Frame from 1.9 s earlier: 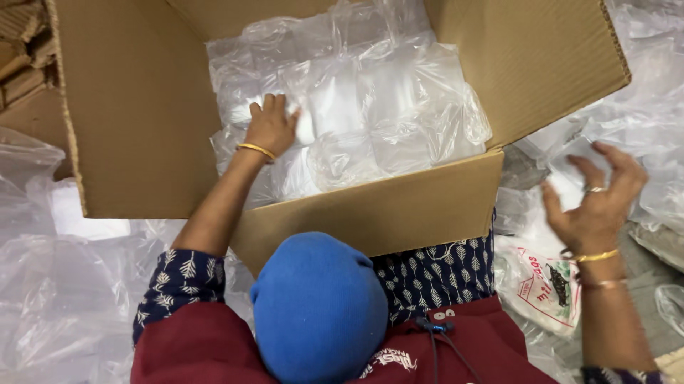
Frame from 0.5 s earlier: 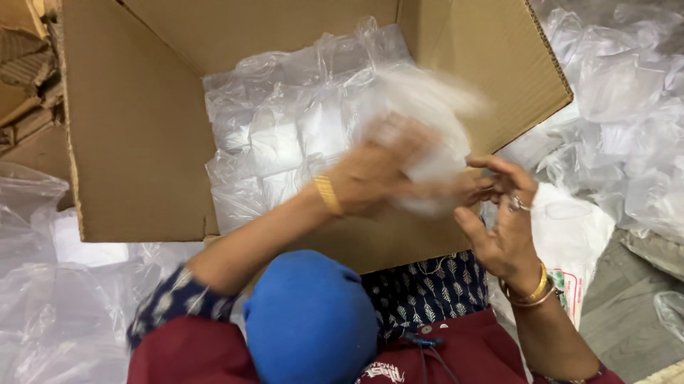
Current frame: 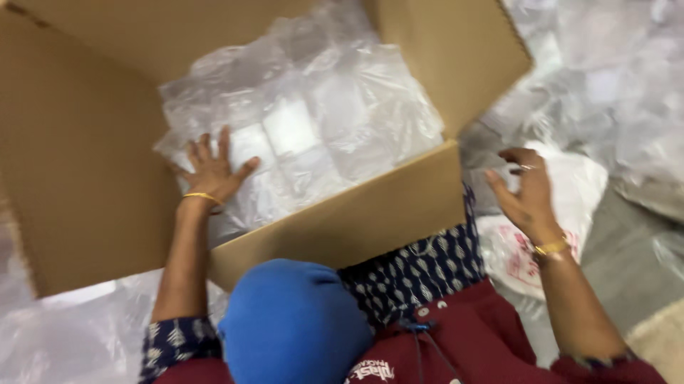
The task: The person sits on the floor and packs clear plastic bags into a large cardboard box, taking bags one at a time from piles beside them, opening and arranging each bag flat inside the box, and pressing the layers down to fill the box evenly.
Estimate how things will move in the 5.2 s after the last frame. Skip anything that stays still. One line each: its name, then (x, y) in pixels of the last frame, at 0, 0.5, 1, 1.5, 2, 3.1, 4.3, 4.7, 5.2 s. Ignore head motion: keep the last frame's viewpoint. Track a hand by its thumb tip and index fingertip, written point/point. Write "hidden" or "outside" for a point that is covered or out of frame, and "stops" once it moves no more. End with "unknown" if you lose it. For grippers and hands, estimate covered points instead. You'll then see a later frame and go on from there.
large cardboard box: (289, 144) (289, 132) (311, 116) (318, 71) (325, 78) (328, 87) stops
clear plastic bag packet: hidden hidden hidden hidden hidden (593, 152) (335, 10) (300, 32) (321, 22)
clear plastic bag packet: hidden hidden hidden hidden hidden (201, 207) (216, 55) (235, 69) (242, 61)
left hand: (257, 166)/(222, 131) (272, 251)/(255, 209) (271, 204)/(250, 204) (285, 170)/(271, 180) (301, 147)/(294, 155) (234, 216)/(176, 212) (254, 37)/(226, 21) (262, 55)/(226, 24) (291, 46)/(271, 15)
right hand: (490, 176)/(505, 156) (482, 247)/(497, 217) (489, 275)/(478, 258) (500, 291)/(483, 277) (494, 271)/(482, 253) (566, 180)/(637, 129) (319, 48)/(299, 6) (257, 37)/(267, 3) (289, 46)/(293, 32)

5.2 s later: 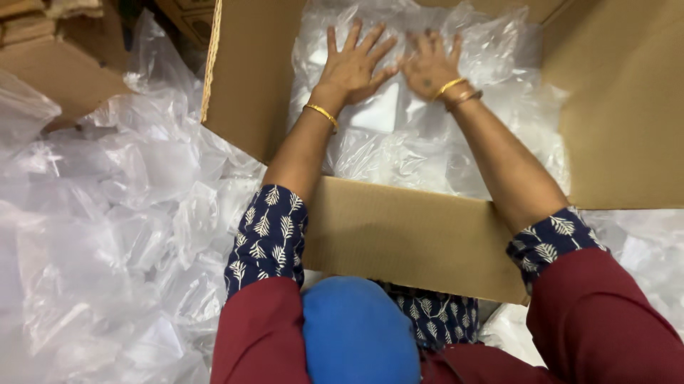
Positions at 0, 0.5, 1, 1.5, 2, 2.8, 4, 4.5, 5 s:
clear plastic bag packet: hidden hidden hidden hidden hidden hidden (372, 6) (330, 34) (329, 24)
clear plastic bag packet: hidden hidden hidden hidden outside outside hidden (485, 68) (475, 74)
left hand: (396, 68)/(394, 28) (397, 71)/(403, 36) (361, 97)/(363, 60) (317, 89)/(329, 69) (312, 85)/(321, 68) (336, 89)/(339, 76) outside outside unknown
right hand: (392, 64)/(400, 51) (384, 77)/(405, 39) (513, 340)/(528, 315) outside outside outside unknown

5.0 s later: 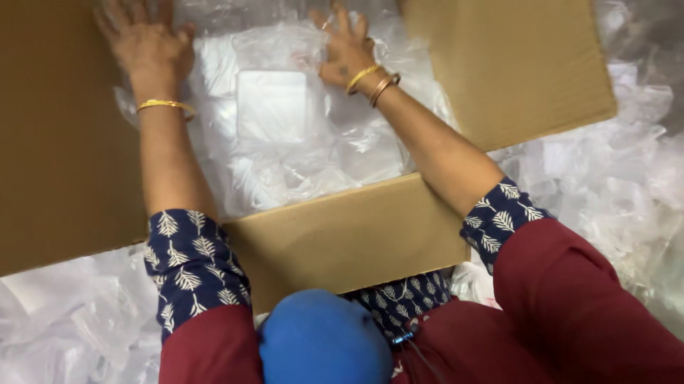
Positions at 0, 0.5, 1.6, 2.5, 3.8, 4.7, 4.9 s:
clear plastic bag packet: (342, 37) (352, 26) (352, 26) hidden hidden hidden hidden
clear plastic bag packet: hidden hidden (576, 219) (363, 24) (376, 26) (392, 27) (392, 27)
clear plastic bag packet: (273, 107) (273, 107) (273, 107) (273, 107) outside (192, 23) (197, 15)
right hand: (311, 66)/(310, 17) (429, 205)/(445, 180) (541, 193)/(576, 166) (383, 59)/outside (342, 72)/(352, 17) (427, 223)/(430, 190) (553, 189)/(608, 171)

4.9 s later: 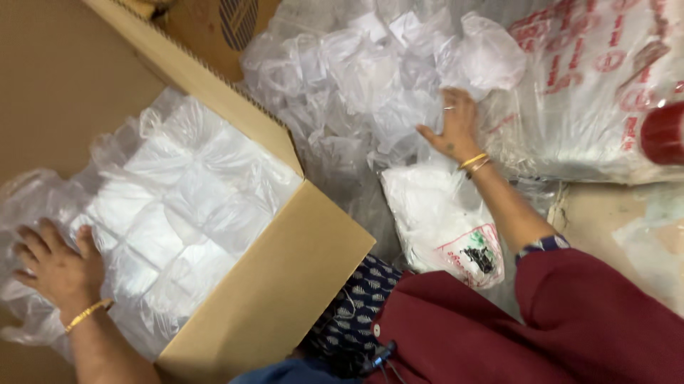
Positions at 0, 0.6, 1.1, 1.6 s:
clear plastic bag packet: (43, 213) (24, 213) stops
clear plastic bag packet: (444, 112) (458, 109) (246, 200) (84, 105)
left hand: (88, 225)/(40, 217) (83, 220)/(37, 212) (259, 222)/(256, 201) (119, 140)/(99, 97)
right hand: (415, 133)/(435, 95) (448, 118)/(471, 105) (368, 179)/(371, 141) (357, 104)/(376, 65)

